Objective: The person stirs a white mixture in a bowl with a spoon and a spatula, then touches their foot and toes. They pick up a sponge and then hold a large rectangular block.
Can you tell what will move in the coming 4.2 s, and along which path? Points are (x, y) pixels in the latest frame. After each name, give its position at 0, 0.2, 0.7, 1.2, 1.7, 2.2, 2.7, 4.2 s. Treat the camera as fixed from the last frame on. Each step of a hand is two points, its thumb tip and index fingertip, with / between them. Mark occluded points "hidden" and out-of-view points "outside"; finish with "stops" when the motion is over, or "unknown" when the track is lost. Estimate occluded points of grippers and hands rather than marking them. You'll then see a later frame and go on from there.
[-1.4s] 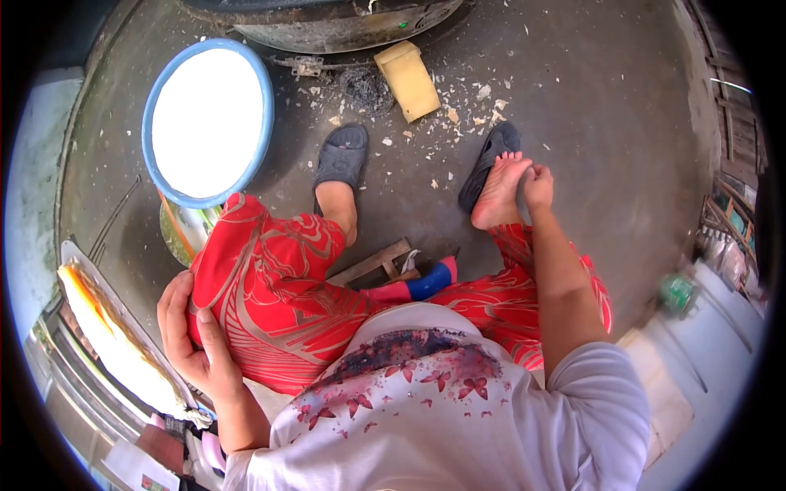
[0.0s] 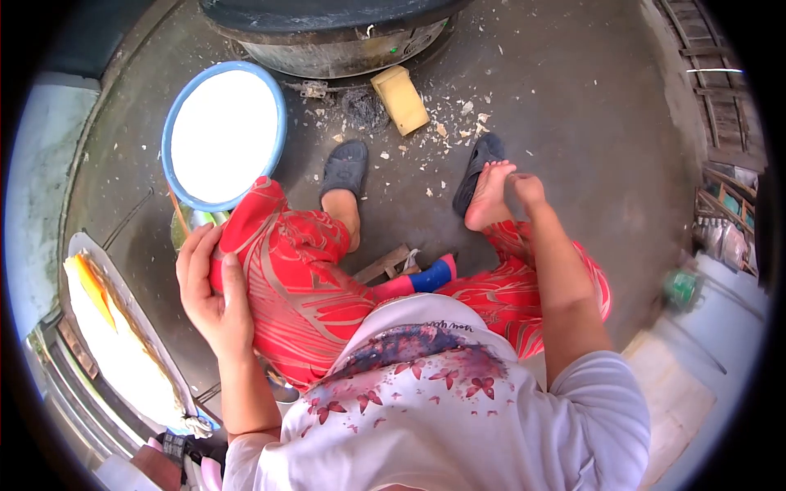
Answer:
left hand: (228, 257)/(218, 233) (234, 261)/(215, 239) (237, 288)/(214, 262) (241, 302)/(216, 276) (240, 299)/(217, 272) (242, 295)/(218, 268) unknown
right hand: (508, 173)/(509, 178) (511, 188)/(517, 184) (506, 241)/(527, 221) (478, 296)/(508, 242) (487, 296)/(513, 251) (488, 292)/(513, 252) (492, 276)/(514, 254) (504, 229)/(500, 194)

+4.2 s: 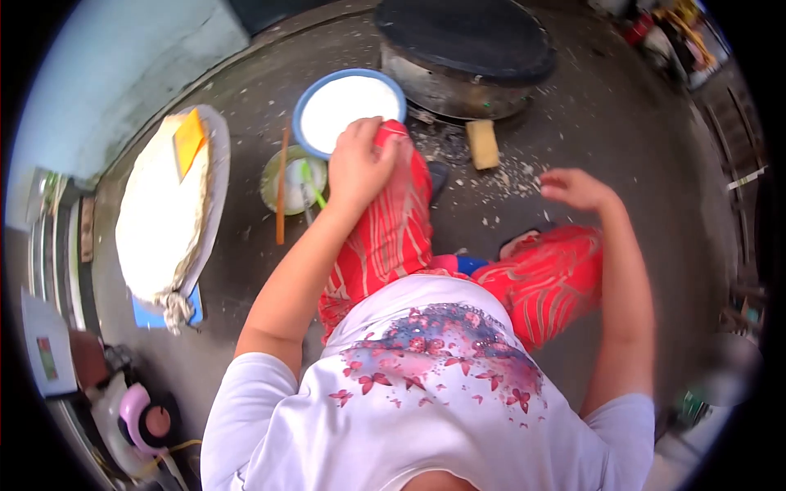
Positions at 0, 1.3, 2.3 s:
yellow rectangular sponge block: (483, 144) (481, 134) (485, 56)
left hand: (393, 140)/(381, 123) (447, 47)/(450, 50) (501, 81)/(448, 60)
right hand: (543, 192)/(542, 179) (473, 152)/(500, 135) (504, 71)/(478, 59)

